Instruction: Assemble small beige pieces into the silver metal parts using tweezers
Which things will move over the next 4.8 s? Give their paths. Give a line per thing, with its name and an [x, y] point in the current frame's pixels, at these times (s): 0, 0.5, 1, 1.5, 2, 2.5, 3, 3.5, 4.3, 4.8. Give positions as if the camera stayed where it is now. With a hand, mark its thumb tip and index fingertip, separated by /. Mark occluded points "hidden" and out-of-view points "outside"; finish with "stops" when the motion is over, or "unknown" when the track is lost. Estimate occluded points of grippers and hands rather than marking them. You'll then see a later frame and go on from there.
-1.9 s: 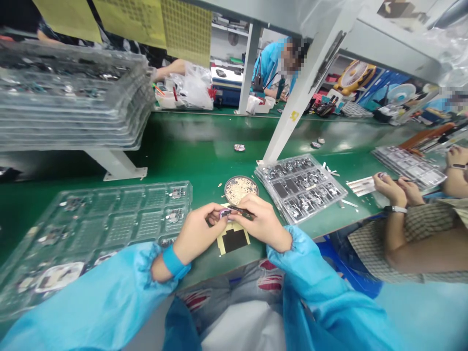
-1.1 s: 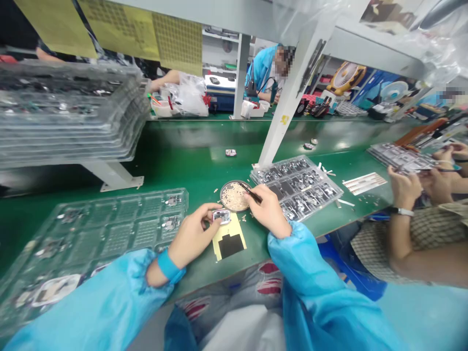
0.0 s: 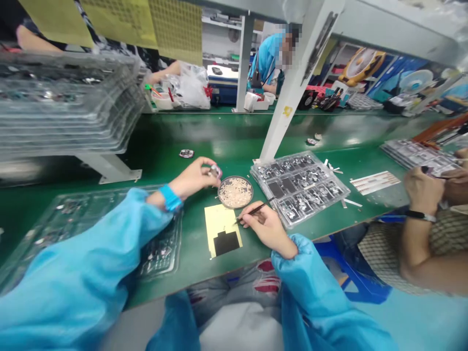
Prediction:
black tweezers: [250, 214] [244, 215] [244, 216] [245, 216] [243, 217] [253, 226] [272, 218] hidden hidden [242, 218]
small pink and silver casing: [216, 172] [216, 221] [216, 225] [216, 225] [217, 225] [217, 220] [220, 217] [217, 225] [217, 233] [218, 238]
small silver screen module: hidden hidden hidden hidden hidden hidden hidden [291, 159] [259, 193] [225, 218]
left hand: [224, 181]/[220, 167] [215, 232]/[223, 214] [218, 224]/[222, 218] [217, 223]/[222, 216] [213, 225]/[222, 217] [217, 213]/[220, 209] [220, 217]/[219, 205] [223, 218]/[222, 217] [225, 221]/[226, 227] [226, 223]/[227, 227]
right hand: [243, 216]/[244, 214] [234, 221]/[236, 220] [233, 220]/[234, 218] [230, 222]/[229, 219] [232, 226]/[231, 220] [235, 228]/[239, 226] [268, 212]/[265, 217] [288, 165]/[290, 160] [259, 192]/[256, 183] [230, 223]/[234, 220]

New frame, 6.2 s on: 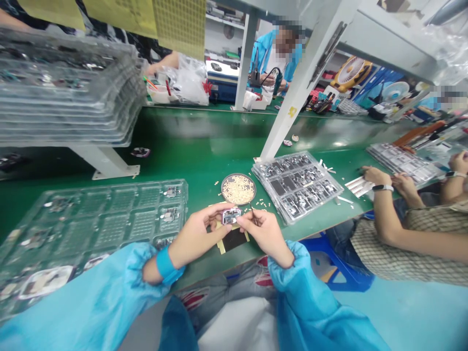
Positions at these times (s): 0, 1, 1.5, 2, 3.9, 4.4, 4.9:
black tweezers: [254, 216] [247, 210] [247, 210] [249, 210] [268, 215] [270, 226] [271, 216]
small pink and silver casing: [231, 216] [232, 217] [232, 216] [229, 217] [200, 145] [183, 146] [183, 146]
small pink and silver casing: [97, 261] [97, 261] [97, 261] [97, 261] [97, 261] [97, 261] [93, 277]
left hand: [231, 226]/[233, 207] [233, 223]/[234, 209] [229, 222]/[231, 214] [231, 221]/[230, 216] [213, 152]/[210, 145] [72, 269]/[76, 259] [95, 263]/[92, 250]
right hand: [237, 219]/[239, 225] [233, 221]/[238, 211] [228, 217]/[235, 220] [233, 215]/[236, 212] [263, 215]/[257, 223] [267, 213]/[260, 224] [258, 224]/[258, 221]

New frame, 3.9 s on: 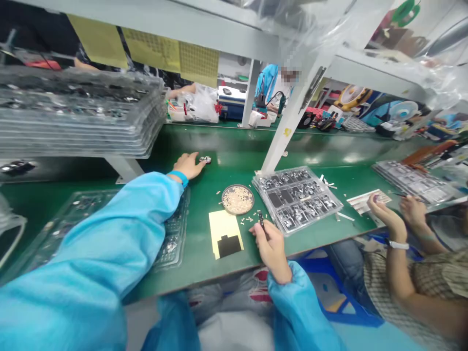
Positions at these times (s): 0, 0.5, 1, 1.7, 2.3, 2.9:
black tweezers: [263, 225] [264, 236] [265, 226] [242, 220] [247, 224] [247, 223]
small pink and silver casing: [205, 159] [190, 159] stops
small pink and silver casing: [110, 256] [110, 256] [107, 267] [218, 233] stops
left hand: [217, 165]/[215, 159] [93, 256]/[95, 250] [110, 254]/[109, 243] [220, 228]/[226, 228] [220, 230]/[226, 225] [217, 232]/[225, 226]
right hand: [257, 224]/[252, 232] [261, 223]/[255, 234] [252, 232]/[252, 230] [233, 228]/[235, 225] stops

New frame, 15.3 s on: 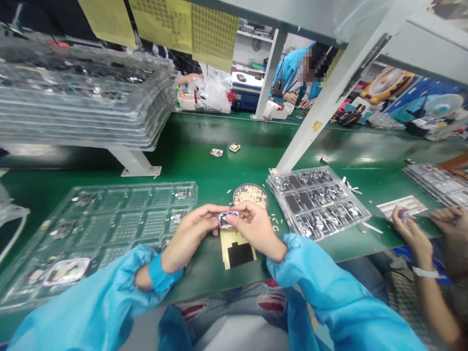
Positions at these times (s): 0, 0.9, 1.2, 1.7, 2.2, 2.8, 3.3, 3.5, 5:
black tweezers: hidden hidden hidden [254, 231] [269, 212] [268, 226] [267, 223] [266, 218] [279, 232]
small pink and silver casing: [228, 219] [227, 218] [228, 219] [229, 224] [228, 228] [230, 226] [229, 227] [230, 228] [222, 150]
left hand: [222, 218]/[228, 210] [228, 222]/[226, 216] [229, 225]/[228, 218] [232, 228]/[233, 223] [233, 228]/[235, 219] [235, 227]/[235, 217] [235, 229]/[235, 217] [235, 232]/[235, 215] [194, 155]/[176, 149]
right hand: [225, 218]/[232, 213] [222, 220]/[232, 219] [222, 223]/[231, 221] [262, 236]/[268, 238] [259, 221]/[262, 221] [253, 229]/[257, 224] [251, 224]/[255, 224] [253, 218]/[256, 221] [268, 229]/[265, 223]

